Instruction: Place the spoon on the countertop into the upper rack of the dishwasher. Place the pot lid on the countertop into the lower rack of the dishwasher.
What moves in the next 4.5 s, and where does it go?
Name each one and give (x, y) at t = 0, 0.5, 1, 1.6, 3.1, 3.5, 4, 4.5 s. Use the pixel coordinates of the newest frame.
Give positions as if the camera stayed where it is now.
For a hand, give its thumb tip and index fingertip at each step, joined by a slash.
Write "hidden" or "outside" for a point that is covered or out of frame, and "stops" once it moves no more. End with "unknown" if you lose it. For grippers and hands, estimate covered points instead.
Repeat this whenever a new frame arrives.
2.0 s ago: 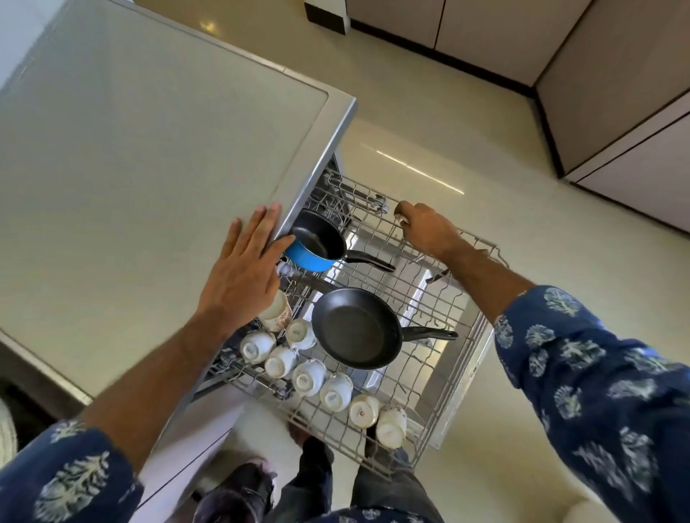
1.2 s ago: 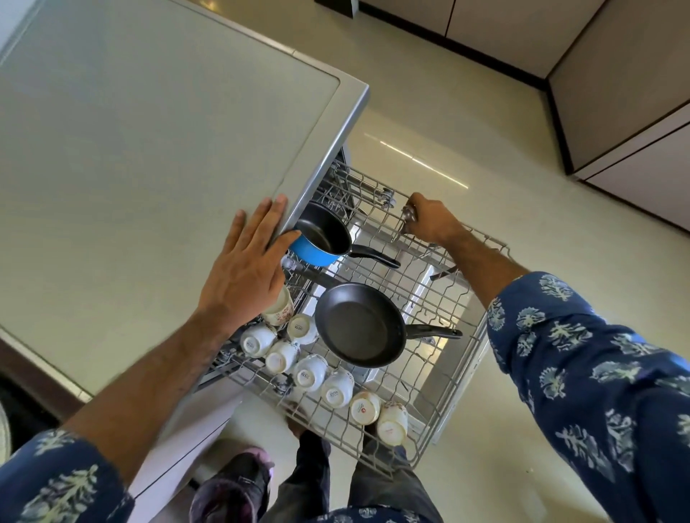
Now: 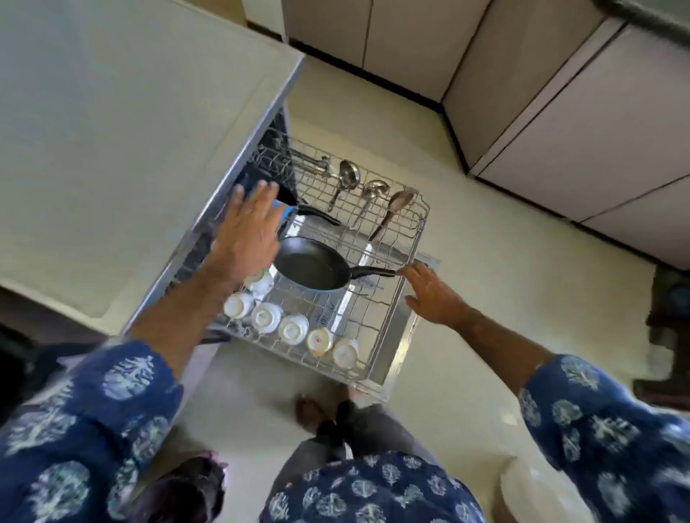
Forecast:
upper dishwasher rack: (318, 259) (318, 259) (308, 253) (269, 235) (187, 194) (183, 194) (177, 212) (177, 212)
left hand: (271, 240)/(278, 203) (367, 327)/(357, 299) (405, 328)/(380, 302) (349, 300)/(333, 279) (240, 257)/(209, 222) (241, 257)/(210, 218) (269, 271)/(255, 242) (262, 262)/(246, 252)
right hand: (410, 299)/(399, 274) (402, 293)/(386, 271) (407, 290)/(389, 269) (358, 264)/(346, 251) (256, 218)/(220, 193) (267, 220)/(234, 189) (296, 229)/(266, 222) (278, 241)/(256, 231)

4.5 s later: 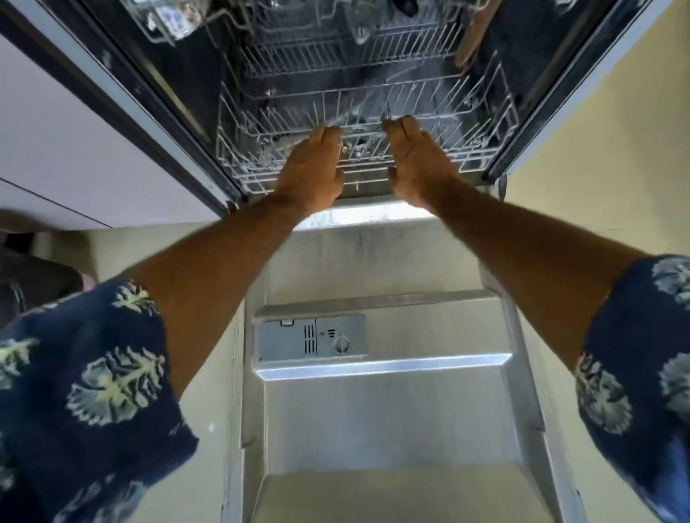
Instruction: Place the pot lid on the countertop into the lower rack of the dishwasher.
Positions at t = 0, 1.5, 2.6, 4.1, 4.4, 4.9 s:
lower dishwasher rack: (364, 124) (380, 302) (383, 322) stops
left hand: (337, 170)/(338, 130) (356, 520)/(363, 517) unknown
right hand: (396, 174)/(387, 121) (447, 519)/(434, 503) unknown

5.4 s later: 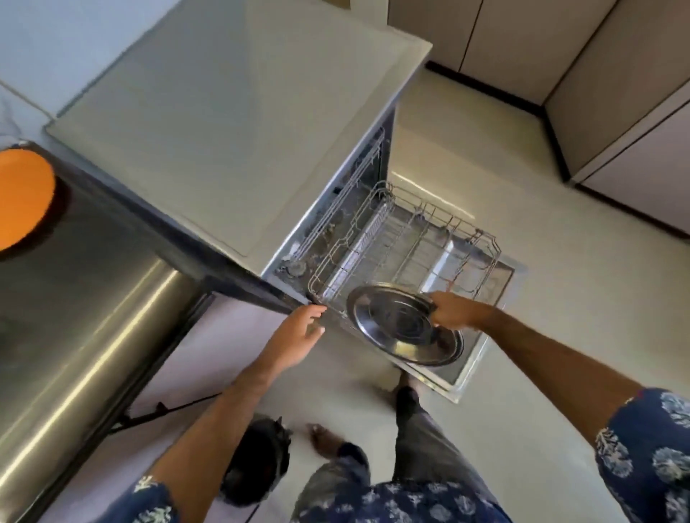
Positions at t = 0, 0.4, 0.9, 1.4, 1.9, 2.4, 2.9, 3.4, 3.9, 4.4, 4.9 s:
steel pot lid: (404, 325) (372, 287) (350, 292) (341, 292) (342, 301) (344, 298) (360, 270) (399, 201) (397, 210) (398, 208) (400, 201)
left hand: (321, 329)/(324, 310) (342, 282)/(340, 287) (329, 295)/(324, 292) (328, 300)/(319, 291) (328, 311)/(315, 301) (329, 310)/(315, 301) (354, 267)/(343, 256) (382, 225)/(372, 204) (382, 218)/(389, 188) (383, 223)/(386, 190) (390, 279)/(374, 243)
right hand: (427, 326)/(416, 316) (382, 305)/(378, 286) (354, 312)/(349, 289) (350, 319)/(341, 295) (352, 332)/(348, 301) (360, 325)/(352, 306) (371, 291)/(371, 280) (415, 204)/(414, 196) (410, 211)/(405, 207) (407, 220)/(411, 205) (400, 264)/(399, 221)

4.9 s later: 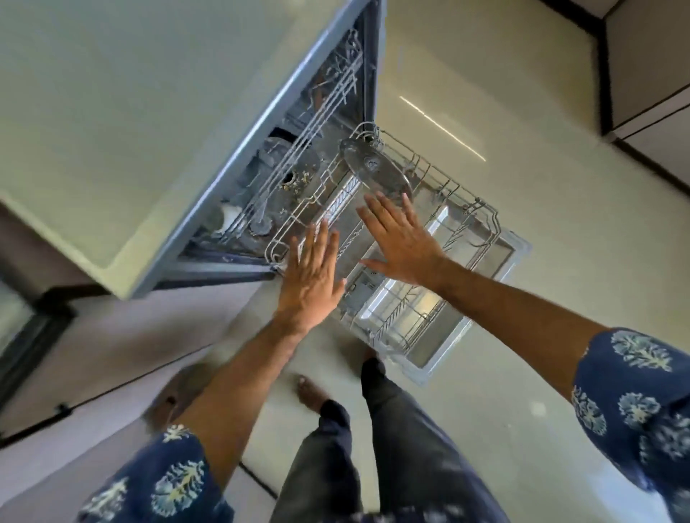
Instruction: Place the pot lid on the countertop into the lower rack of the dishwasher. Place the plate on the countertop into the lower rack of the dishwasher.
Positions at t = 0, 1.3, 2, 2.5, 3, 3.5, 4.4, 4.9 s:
orange plate: hidden outside outside outside (106, 349) (398, 272) (364, 182) (359, 181)
left hand: (346, 279)/(329, 230) outside outside outside (36, 391)/(59, 349) (287, 288)/(301, 261) (345, 161)/(348, 156) (348, 164)/(348, 159)
right hand: (359, 263)/(365, 203) outside outside outside (198, 321)/(232, 278) (436, 265)/(426, 247) (376, 186)/(374, 166) (371, 188)/(366, 164)

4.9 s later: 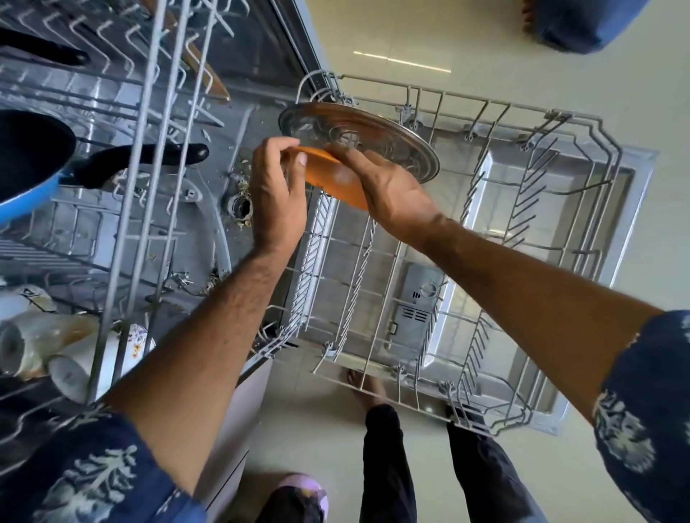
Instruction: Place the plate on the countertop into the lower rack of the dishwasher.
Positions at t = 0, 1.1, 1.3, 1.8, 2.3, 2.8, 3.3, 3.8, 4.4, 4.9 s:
orange plate: (332, 176) (342, 193) stops
round green plate: outside outside outside outside outside outside hidden hidden (380, 365) (315, 227)
left hand: (299, 156)/(296, 147) (368, 478)/(312, 400) outside unknown
right hand: (359, 179)/(330, 140) (382, 469)/(346, 372) outside unknown

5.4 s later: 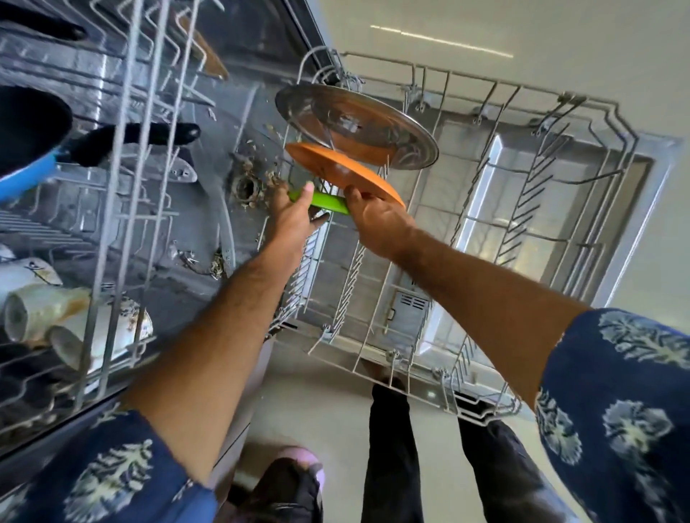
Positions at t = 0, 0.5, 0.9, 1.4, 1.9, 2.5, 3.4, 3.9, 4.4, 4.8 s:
round green plate: (323, 201) (330, 207) (328, 215) stops
tan speckled plate: outside outside outside outside outside outside outside hidden outside (565, 242)
left hand: (307, 188)/(292, 184) (312, 205)/(281, 193) (358, 398)/(321, 334) outside unknown
right hand: (362, 202)/(355, 175) (392, 242)/(376, 198) (384, 397)/(359, 310) outside unknown

